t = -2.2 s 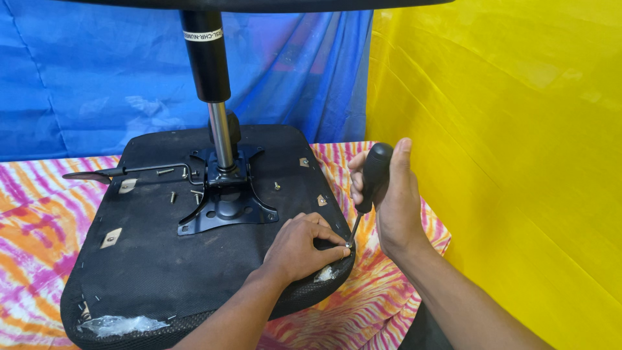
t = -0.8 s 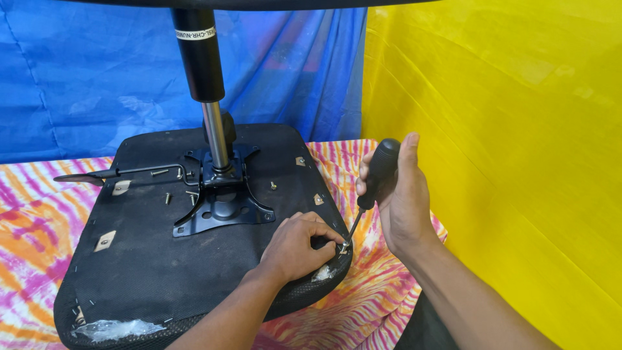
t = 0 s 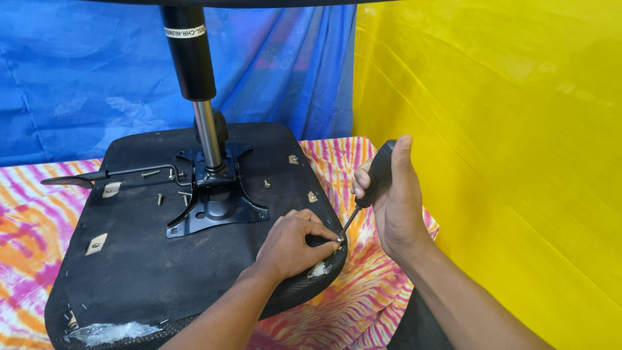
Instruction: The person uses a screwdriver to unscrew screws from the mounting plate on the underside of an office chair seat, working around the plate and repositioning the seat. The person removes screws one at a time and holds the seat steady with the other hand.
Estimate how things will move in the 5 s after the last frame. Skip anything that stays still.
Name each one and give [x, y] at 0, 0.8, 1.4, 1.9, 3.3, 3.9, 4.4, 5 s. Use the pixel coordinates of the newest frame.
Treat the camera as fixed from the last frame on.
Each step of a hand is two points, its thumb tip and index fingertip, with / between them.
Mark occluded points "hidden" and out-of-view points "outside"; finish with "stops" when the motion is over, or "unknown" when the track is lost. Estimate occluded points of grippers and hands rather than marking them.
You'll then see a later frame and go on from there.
black-handled screwdriver: [372, 185] [369, 187] [369, 184] [366, 185] [361, 181] [364, 202] [365, 193] [367, 182]
right hand: [413, 136]/[374, 164] [415, 140]/[358, 159] [421, 143]/[369, 166] [416, 142]/[366, 169] [403, 134]/[354, 162] [396, 149]/[356, 178] [398, 143]/[356, 171] [415, 126]/[364, 165]

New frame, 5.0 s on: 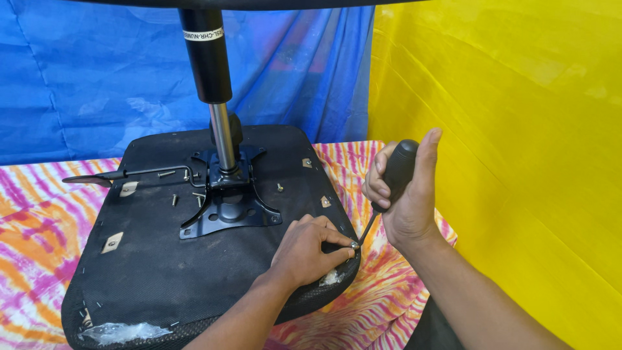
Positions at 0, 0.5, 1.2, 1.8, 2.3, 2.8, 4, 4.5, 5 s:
black-handled screwdriver: [390, 189] [387, 185] [386, 184] [384, 191] [386, 211] [389, 214] [372, 242] [388, 285] [385, 285]
small silver screw: [355, 247] [353, 246] [355, 248] [354, 251] [354, 248] [353, 249] [179, 212] [167, 200] [167, 200]
left hand: [351, 255]/[352, 246] [350, 252]/[351, 244] [349, 258]/[350, 247] [346, 257]/[353, 247] [352, 257]/[344, 250] [353, 257]/[354, 249] [177, 211]/[171, 208] [140, 238]/[134, 234] [96, 299]/outside
right hand: [443, 132]/[386, 170] [441, 131]/[382, 169] [435, 128]/[380, 148] [417, 142]/[393, 158] [410, 160]/[378, 177] [409, 161]/[379, 182] [362, 181]/[350, 210] [344, 237]/[360, 264] [339, 245]/[352, 265]

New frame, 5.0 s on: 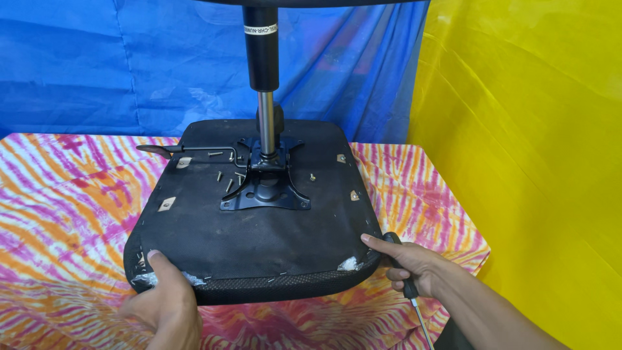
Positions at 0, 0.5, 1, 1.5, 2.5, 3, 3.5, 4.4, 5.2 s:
black-handled screwdriver: [407, 282] [396, 300] [397, 240] [379, 232] [382, 187] [296, 144] [379, 162] [368, 163] [354, 148]
black office chair seat with gas lift: [260, 201] [246, 208] [251, 208] [247, 210] [232, 212] [238, 207] [239, 207] [217, 211] [218, 207]
left hand: [157, 251]/[136, 299] [104, 249]/[115, 289] [135, 249]/[147, 293] [159, 261]/[179, 287] [122, 250]/[139, 277] [137, 258]/[150, 266] [134, 264]/[138, 272] [83, 275]/[94, 293] [93, 263]/[105, 306]
right hand: [366, 237]/[376, 259] [350, 263]/[361, 274] [362, 199]/[366, 219] [341, 196]/[354, 212] [344, 162]/[349, 168] [253, 125]/[255, 114] [342, 144]/[354, 152] [331, 155]/[333, 147] [315, 150]/[329, 151]

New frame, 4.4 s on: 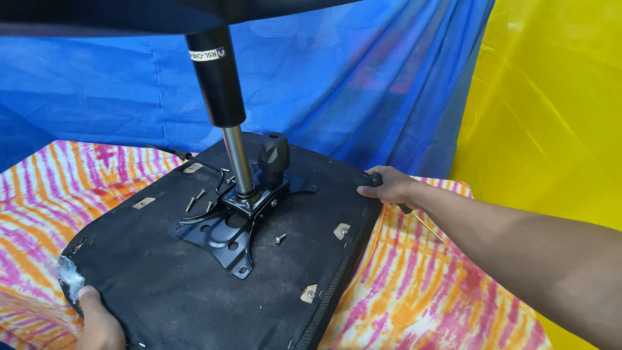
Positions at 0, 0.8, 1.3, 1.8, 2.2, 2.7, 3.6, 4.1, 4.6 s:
black-handled screwdriver: [402, 204] [389, 184] [378, 182] [377, 188] [378, 212] [396, 248] [363, 225] [256, 255] [160, 242]
black office chair seat with gas lift: [225, 239] [223, 237] [224, 237] [206, 232] [188, 233] [188, 241] [170, 235] [162, 250] [162, 250]
small silver screw: [309, 294] [309, 294] [309, 294] [309, 294] [309, 294] [309, 294] [309, 294] [309, 294] [167, 312]
left hand: [90, 289]/[104, 304] [87, 287]/[101, 326] [70, 294]/[76, 323] [42, 272]/[51, 312] [46, 227]/[36, 272] [69, 211]/[56, 245] [91, 234]/[77, 218] [178, 257]/[192, 250] [195, 291]/[209, 285]
right hand: [357, 191]/[363, 179] [341, 182]/[359, 183] [333, 183]/[346, 182] [329, 184]/[344, 189] [319, 200]/[343, 206] [329, 222]/[352, 228] [329, 233]/[362, 233] [204, 193]/[229, 210] [137, 177]/[152, 187]

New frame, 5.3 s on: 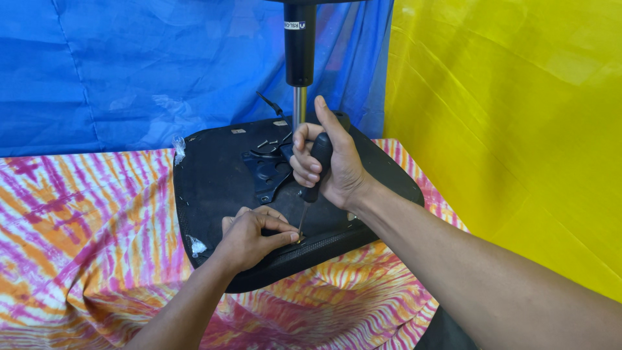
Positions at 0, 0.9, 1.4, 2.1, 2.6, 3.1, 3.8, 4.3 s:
black-handled screwdriver: [315, 177] [301, 182] stops
left hand: [295, 238]/[294, 235] [298, 237]/[302, 236] [294, 238]/[298, 235] [289, 232]/[296, 231] [278, 235]/[291, 233] [278, 236]/[292, 237] [292, 244]/[295, 236] [294, 244]/[296, 235]
right hand: [326, 98]/[305, 147] [301, 111]/[298, 166] [303, 122]/[290, 150] [298, 129]/[289, 150] [310, 118]/[278, 156] [307, 117]/[285, 156] [306, 130]/[284, 147] [308, 126]/[287, 150]

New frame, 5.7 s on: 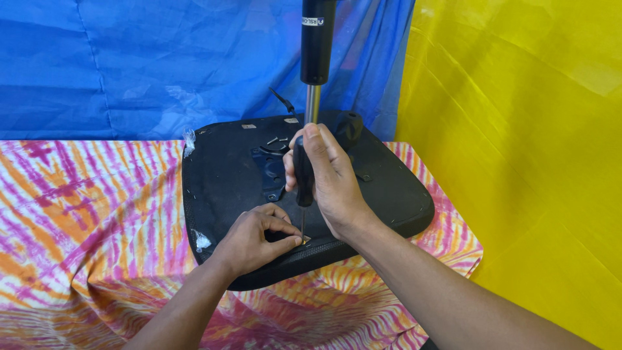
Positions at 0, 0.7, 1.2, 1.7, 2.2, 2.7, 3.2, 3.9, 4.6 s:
left hand: [297, 243]/[299, 236] [273, 224]/[284, 220] [273, 225]/[285, 221] [274, 224]/[284, 222] [279, 231]/[291, 227] [279, 230]/[291, 227] [278, 230]/[290, 228] [295, 241]/[298, 232] [288, 235]/[292, 231]
right hand: [315, 128]/[293, 149] [339, 121]/[299, 155] [330, 127]/[291, 158] [317, 133]/[292, 154] [320, 130]/[293, 155] [316, 133]/[299, 158] [315, 134]/[298, 162] [313, 137]/[285, 162] [331, 128]/[310, 152]

